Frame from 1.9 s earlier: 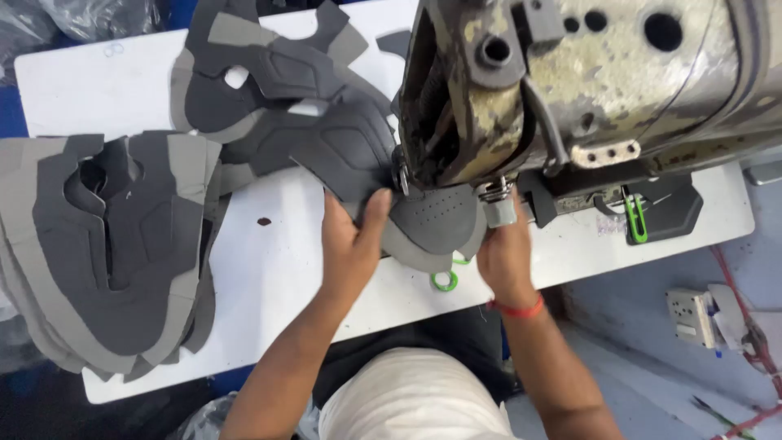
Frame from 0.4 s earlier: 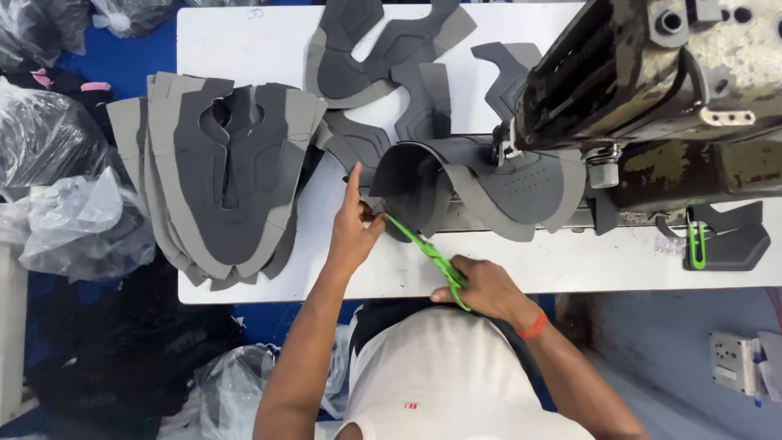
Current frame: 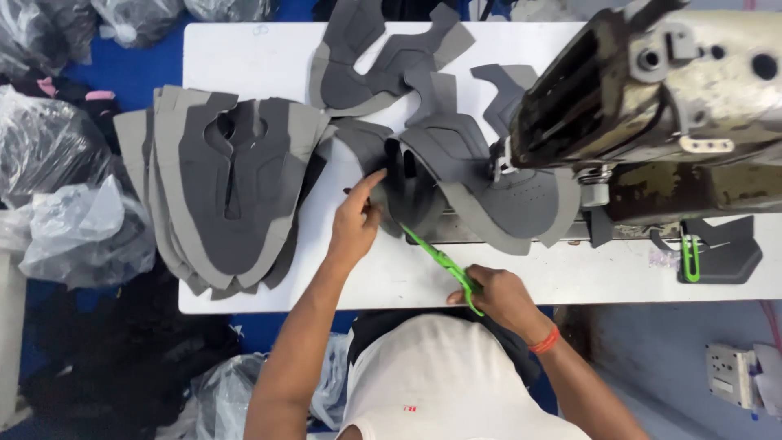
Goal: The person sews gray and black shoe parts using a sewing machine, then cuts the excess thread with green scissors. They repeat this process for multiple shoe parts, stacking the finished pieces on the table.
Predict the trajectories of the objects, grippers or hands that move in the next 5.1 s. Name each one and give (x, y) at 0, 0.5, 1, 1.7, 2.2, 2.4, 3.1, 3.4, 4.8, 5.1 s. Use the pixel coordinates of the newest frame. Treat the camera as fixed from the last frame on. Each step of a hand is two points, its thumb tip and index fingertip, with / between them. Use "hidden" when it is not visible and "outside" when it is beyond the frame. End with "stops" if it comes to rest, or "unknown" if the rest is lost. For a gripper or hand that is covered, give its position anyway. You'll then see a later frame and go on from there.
green scissors: (447, 265) (479, 258) stops
gray and black shoe upper: (489, 186) (489, 186) (466, 172) (448, 181) (446, 150) (447, 139) (451, 162) stops
left hand: (377, 207)/(382, 172) (366, 143)/(390, 185) (465, 170)/(463, 174) (464, 194)/(472, 203) (464, 161)/(473, 178) (464, 154)/(474, 167) (442, 272)/(439, 268) (445, 269)/(442, 264) (441, 277)/(437, 274) (440, 281)/(434, 278)
right hand: (453, 301)/(477, 292) (497, 297)/(504, 271) (521, 230)/(536, 194) (519, 208)/(523, 210) (532, 184)/(532, 188) (547, 175)/(544, 171) (575, 160)/(574, 147) (558, 143)/(559, 124) (592, 174)/(596, 163) (622, 239)/(657, 193)

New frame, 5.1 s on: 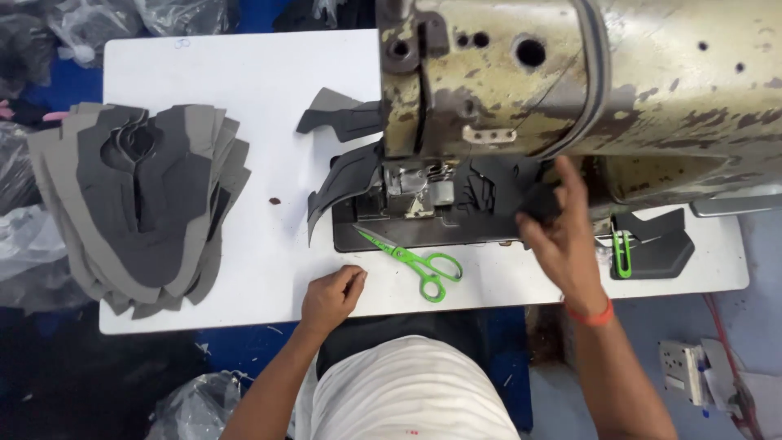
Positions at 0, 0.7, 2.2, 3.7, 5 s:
gray and black shoe upper: (141, 210) (141, 210) (460, 292) (401, 286) (396, 292)
black shoe overlay piece: (540, 204) (390, 251) (493, 308) (385, 303) (369, 290)
left hand: (364, 274)/(359, 271) (165, 233)/(152, 234) (402, 328)/(405, 310) (372, 331)/(370, 306) (365, 321)/(366, 300)
right hand: (520, 216)/(549, 166) (418, 257)/(417, 240) (523, 320)/(519, 320) (440, 331)/(438, 306) (396, 332)/(403, 302)

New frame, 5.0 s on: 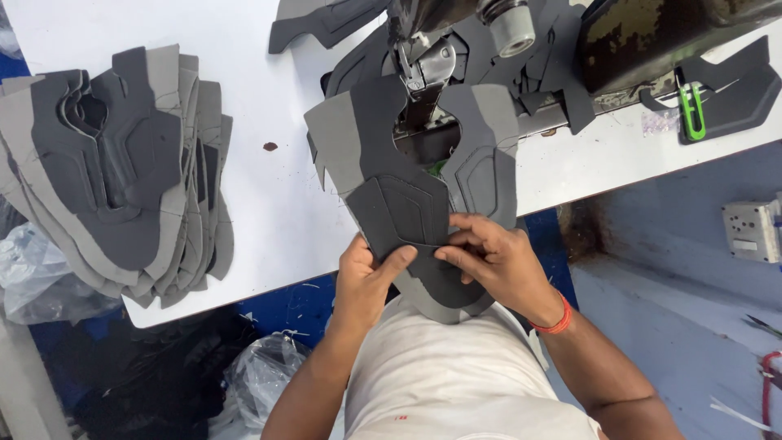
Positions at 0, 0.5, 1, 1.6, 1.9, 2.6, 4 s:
black shoe overlay piece: (406, 214) (397, 210) (384, 208) (380, 206) (379, 204) (378, 202) (397, 222)
left hand: (410, 248)/(403, 227) (419, 252)/(417, 241) (417, 244)/(411, 235) (412, 240)/(408, 229) (409, 239)/(405, 227) (409, 239)/(403, 227) (420, 260)/(417, 242)
right hand: (447, 253)/(447, 219) (511, 234)/(541, 182) (493, 245)/(541, 171) (489, 244)/(534, 176) (484, 243)/(518, 179) (483, 243)/(511, 185) (441, 258)/(438, 209)

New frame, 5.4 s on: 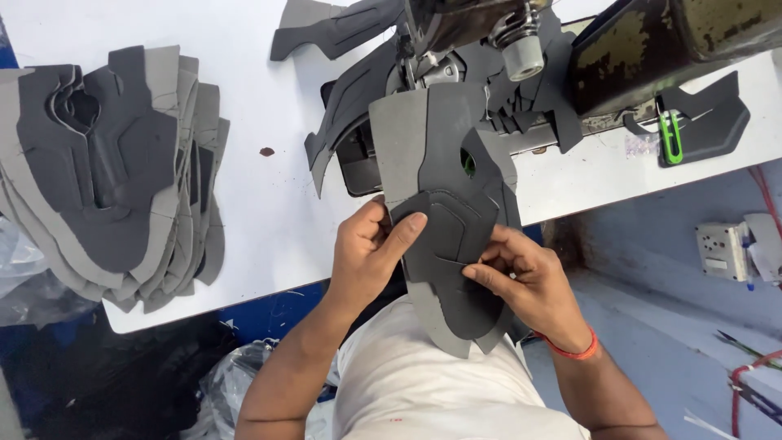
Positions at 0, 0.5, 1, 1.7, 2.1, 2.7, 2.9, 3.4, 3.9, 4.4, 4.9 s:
gray and black shoe upper: (455, 226) (453, 219) (453, 193) (451, 175) (446, 151) (445, 126) (443, 127) (446, 113) (441, 102) (431, 94) (389, 109)
black shoe overlay piece: (442, 235) (441, 228) (448, 198) (445, 168) (441, 131) (434, 102) (434, 100) (431, 79) (422, 76) (420, 56) (421, 85)
left hand: (418, 220)/(417, 219) (414, 205)/(414, 201) (419, 170)/(418, 174) (413, 140)/(413, 140) (407, 99)/(405, 114) (417, 88)/(395, 67) (416, 84)/(393, 48) (416, 93)/(375, 47) (404, 102)/(368, 51) (389, 72)/(368, 13) (382, 57)/(380, 34)
right hand: (470, 271)/(471, 234) (469, 268)/(486, 203) (472, 243)/(483, 176) (478, 216)/(491, 148) (476, 189)/(490, 113) (466, 160)/(482, 80) (469, 156)/(475, 115) (465, 126)/(478, 125) (458, 104)/(477, 87) (444, 97)/(460, 99) (418, 100)/(445, 83)

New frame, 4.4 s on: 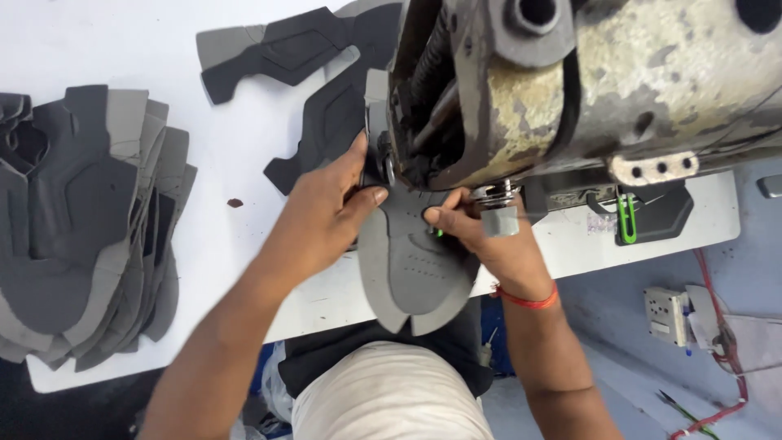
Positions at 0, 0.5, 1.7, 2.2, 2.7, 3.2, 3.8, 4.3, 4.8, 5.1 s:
gray and black shoe upper: (418, 214) (375, 221) (383, 234) (387, 227) (390, 224) (405, 220) (402, 218) (393, 215) (391, 199) (391, 196)
black shoe overlay piece: (409, 177) (408, 201) (410, 215) (428, 237) (438, 240) (451, 243) (367, 135) (340, 154) (335, 148) (329, 147)
left hand: (379, 193)/(361, 130) (372, 176)/(371, 143) (378, 213)/(373, 166) (374, 187)/(373, 133) (375, 184)/(371, 128) (378, 180)/(380, 123) (372, 184)/(377, 142) (380, 207)/(347, 150) (378, 191)/(340, 146) (382, 192)/(335, 146)
right hand: (430, 215)/(445, 219) (405, 218)/(432, 197) (435, 197)/(442, 196) (460, 287)/(447, 299) (472, 250)/(391, 249) (408, 250)/(394, 252) (442, 244)/(441, 224) (445, 237)/(461, 194) (453, 207)/(482, 167) (459, 190)/(479, 160)

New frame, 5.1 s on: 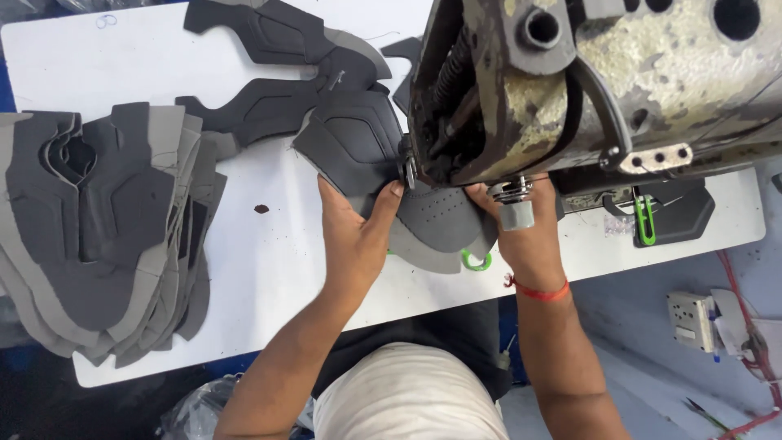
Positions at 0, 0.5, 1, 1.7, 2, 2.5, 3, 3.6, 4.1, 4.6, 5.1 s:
green scissors: (474, 259) (474, 259) (458, 280) (438, 277) (440, 276) (437, 284) (431, 287) (427, 283) (343, 296) (360, 290) (407, 262)
gray and black shoe upper: (293, 76) (293, 76) (316, 94) (314, 86) (302, 111) (321, 88) (336, 84) (298, 132) (271, 201) (264, 149) hidden
gray and black shoe upper: (409, 189) (418, 193) (418, 185) (418, 185) (420, 175) (429, 167) (429, 167) (425, 184) (418, 183) stops
black shoe overlay piece: (352, 144) (369, 164) (363, 148) (363, 148) (363, 152) (375, 137) (375, 137) (365, 163) (365, 179) stops
left hand: (401, 185)/(357, 144) (352, 205)/(352, 184) (340, 162)/(342, 153) (324, 137)/(327, 134) (303, 157)/(277, 161) (298, 133)/(310, 134) (330, 132)/(322, 114) (283, 168)/(279, 150) (291, 250)/(240, 209) (290, 208)/(248, 171) (364, 267)/(376, 236)
right hand: (473, 185)/(492, 156) (513, 187)/(500, 169) (466, 280)/(476, 258) (466, 302)/(473, 293) (469, 301)/(476, 291) (466, 304)/(477, 298) (459, 303)/(466, 288) (456, 309)/(463, 297) (372, 322)/(396, 290) (408, 299)/(406, 286) (446, 291)/(455, 264)

